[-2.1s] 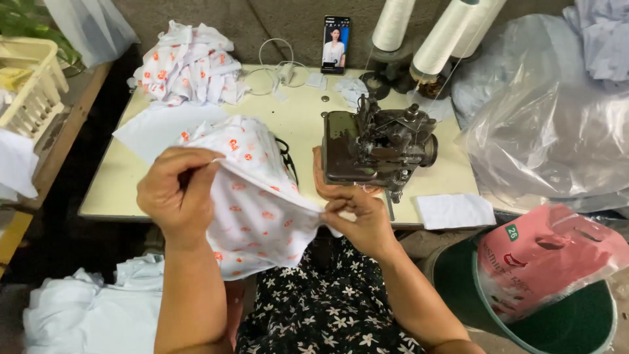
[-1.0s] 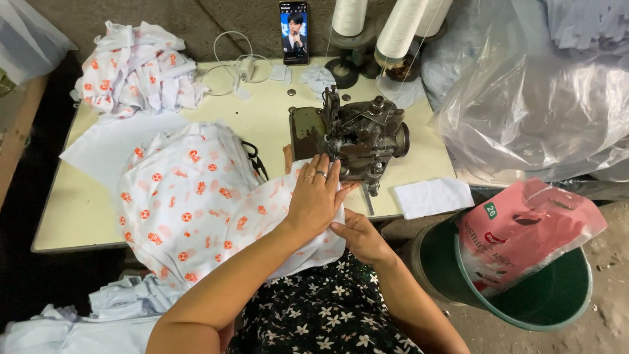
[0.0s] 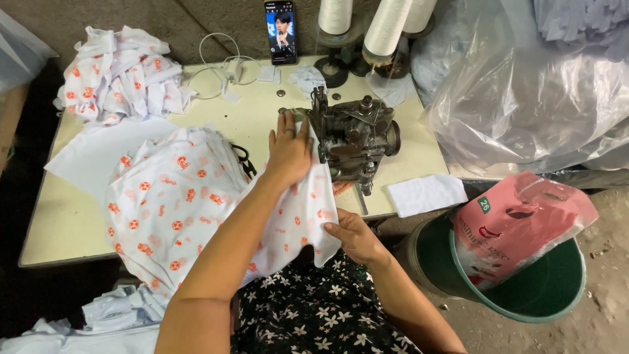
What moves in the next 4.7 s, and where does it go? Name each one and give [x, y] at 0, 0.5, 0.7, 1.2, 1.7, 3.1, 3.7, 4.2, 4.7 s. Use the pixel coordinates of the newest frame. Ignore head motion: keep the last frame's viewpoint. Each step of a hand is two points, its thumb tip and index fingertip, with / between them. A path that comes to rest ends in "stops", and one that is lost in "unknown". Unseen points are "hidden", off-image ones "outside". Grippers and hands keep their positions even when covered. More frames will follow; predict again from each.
white fabric piece with orange print: [293, 206] [296, 194] [293, 188] [260, 190] [307, 215] [339, 284] [252, 242] [278, 218] [261, 207]
left hand: [312, 141]/[307, 123] [295, 108]/[292, 111] [286, 98]/[284, 103] [232, 114]/[228, 114] [274, 212]/[260, 214] [267, 230]/[259, 201] [227, 202]/[230, 192] [310, 171]/[307, 165] [317, 187]/[321, 175]
right hand: [321, 224]/[314, 217] [320, 219]/[314, 212] [319, 217]/[311, 213] [292, 189]/[285, 185] [360, 189]/[347, 185] [297, 220]/[294, 217] [314, 287]/[287, 248] [318, 192]/[317, 196] [333, 191]/[341, 166]

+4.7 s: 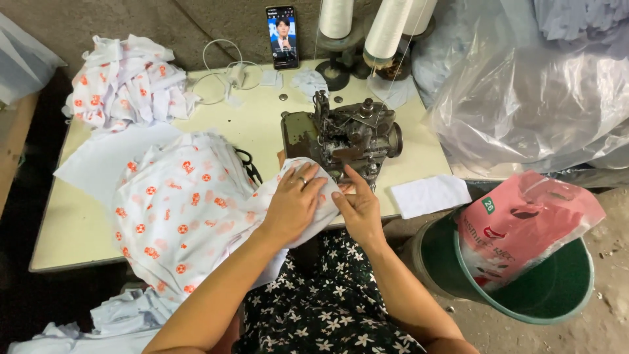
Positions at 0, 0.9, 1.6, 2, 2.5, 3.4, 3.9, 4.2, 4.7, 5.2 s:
white fabric piece with orange print: [267, 211] [270, 207] [262, 216] [254, 214] [254, 216] [269, 215] [266, 211] [259, 210] [266, 201] [265, 194]
left hand: [322, 191]/[326, 179] [331, 190]/[335, 171] [319, 197]/[321, 185] [313, 200]/[316, 197] [311, 200]/[314, 197] [226, 209]/[231, 210] [231, 177]/[228, 177] [312, 190]/[315, 180] [326, 183]/[327, 170] [325, 183]/[330, 175]
right hand: [338, 195]/[346, 170] [329, 199]/[329, 198] [324, 203]/[331, 194] [338, 179]/[338, 167] [369, 190]/[355, 178] [319, 201]/[317, 211] [326, 227]/[310, 212] [310, 221]/[310, 224] [310, 224]/[306, 225] [319, 224]/[312, 222]

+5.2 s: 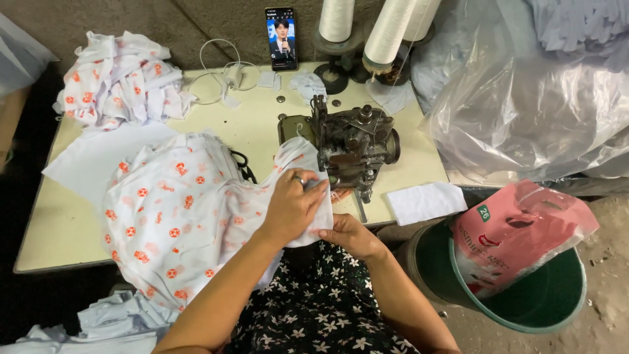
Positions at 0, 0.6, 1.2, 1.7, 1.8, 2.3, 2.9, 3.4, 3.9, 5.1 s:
white fabric piece with orange print: [261, 202] [262, 206] [264, 205] [265, 200] [265, 203] [266, 199] [267, 193] [270, 191] [273, 192] [276, 191]
right hand: [316, 233]/[309, 231] [313, 240]/[306, 231] [317, 241]/[313, 233] [319, 240]/[314, 232] [317, 241]/[311, 234] [316, 240]/[308, 232] [317, 233]/[309, 217] [315, 229]/[308, 217] [316, 229]/[309, 221] [316, 223]/[317, 223]

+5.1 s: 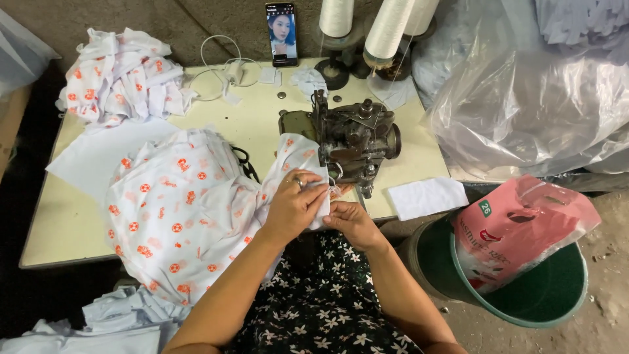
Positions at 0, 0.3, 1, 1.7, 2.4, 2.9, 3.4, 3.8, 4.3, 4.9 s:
white fabric piece with orange print: [277, 185] [277, 180] [300, 196] [319, 246] [190, 263] [177, 225] [177, 223] [173, 227] stops
left hand: [327, 190]/[327, 187] [325, 179]/[328, 173] [303, 176]/[296, 161] [338, 249]/[326, 206] [115, 247]/[107, 234] [247, 242]/[238, 232] [257, 265]/[252, 263] [243, 259]/[245, 255] [249, 266]/[240, 259] [229, 262]/[229, 258]
right hand: [317, 217]/[318, 217] [321, 214]/[319, 207] [319, 198]/[314, 198] [313, 228]/[315, 236] [271, 186]/[267, 184] [268, 242]/[267, 224] [274, 246]/[274, 236] [253, 264]/[258, 252] [240, 258]/[254, 260] [232, 268]/[229, 260]

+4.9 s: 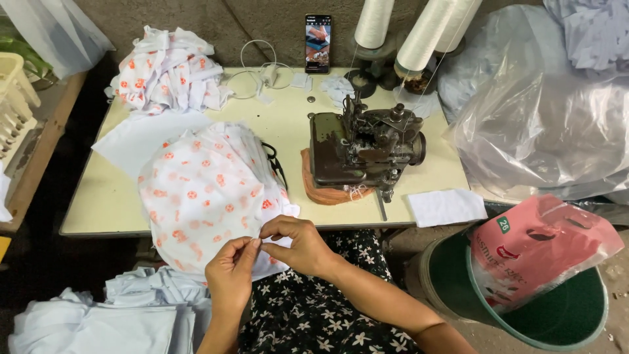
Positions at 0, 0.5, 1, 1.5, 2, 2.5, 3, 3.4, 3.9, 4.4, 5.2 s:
white fabric piece with orange print: [208, 202] [208, 204] [215, 196] [225, 197] [317, 259] [246, 221] [277, 219] [265, 213] [251, 217] [248, 216] [256, 218]
thin white fabric trimmings: [356, 192] [356, 192] [356, 192] [356, 192] [356, 192] [356, 192] [356, 192] [356, 192] [360, 193] [358, 187] [556, 214]
left hand: [256, 243]/[255, 240] [269, 242]/[251, 212] [299, 200]/[281, 189] [296, 205]/[293, 204] [304, 257]/[293, 196] [218, 163]/[224, 158] [341, 171]/[333, 160] [361, 198]/[354, 171] [345, 200]/[339, 175] [319, 220]/[310, 202] [334, 226]/[332, 213]
right hand: [261, 246]/[259, 238] [270, 223]/[266, 222] [302, 188]/[297, 196] [326, 184]/[314, 191] [310, 222]/[308, 223] [303, 240]/[301, 237] [329, 221]/[327, 213] [332, 230]/[327, 228] [360, 201]/[368, 193] [349, 192]/[353, 188] [573, 216]/[563, 217]

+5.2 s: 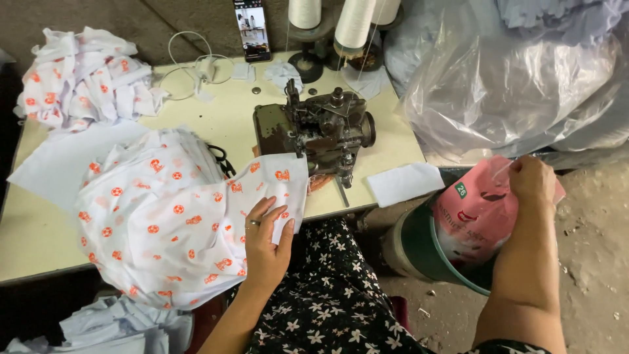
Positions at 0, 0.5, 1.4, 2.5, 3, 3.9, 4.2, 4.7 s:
white fabric piece with orange print: [214, 224] [217, 223] [216, 224] [216, 224] [216, 224] [216, 224] [216, 224] [201, 220]
small plain white fabric piece: [405, 184] [405, 184] [409, 181] [408, 181] [408, 181] [522, 181] [431, 187] [299, 188]
left hand: [290, 223]/[286, 209] [297, 220]/[293, 207] [364, 184]/[366, 180] [375, 182]/[368, 178] [374, 185]/[365, 181] [373, 194]/[374, 185] [403, 221]/[390, 177] [311, 155]/[295, 184]
right hand: [520, 172]/[512, 173] [519, 176]/[515, 172] [374, 186]/[375, 188] [378, 187]/[379, 184] [382, 186]/[382, 184] [553, 183]/[544, 179] [430, 187]/[431, 188] [315, 229]/[310, 146]

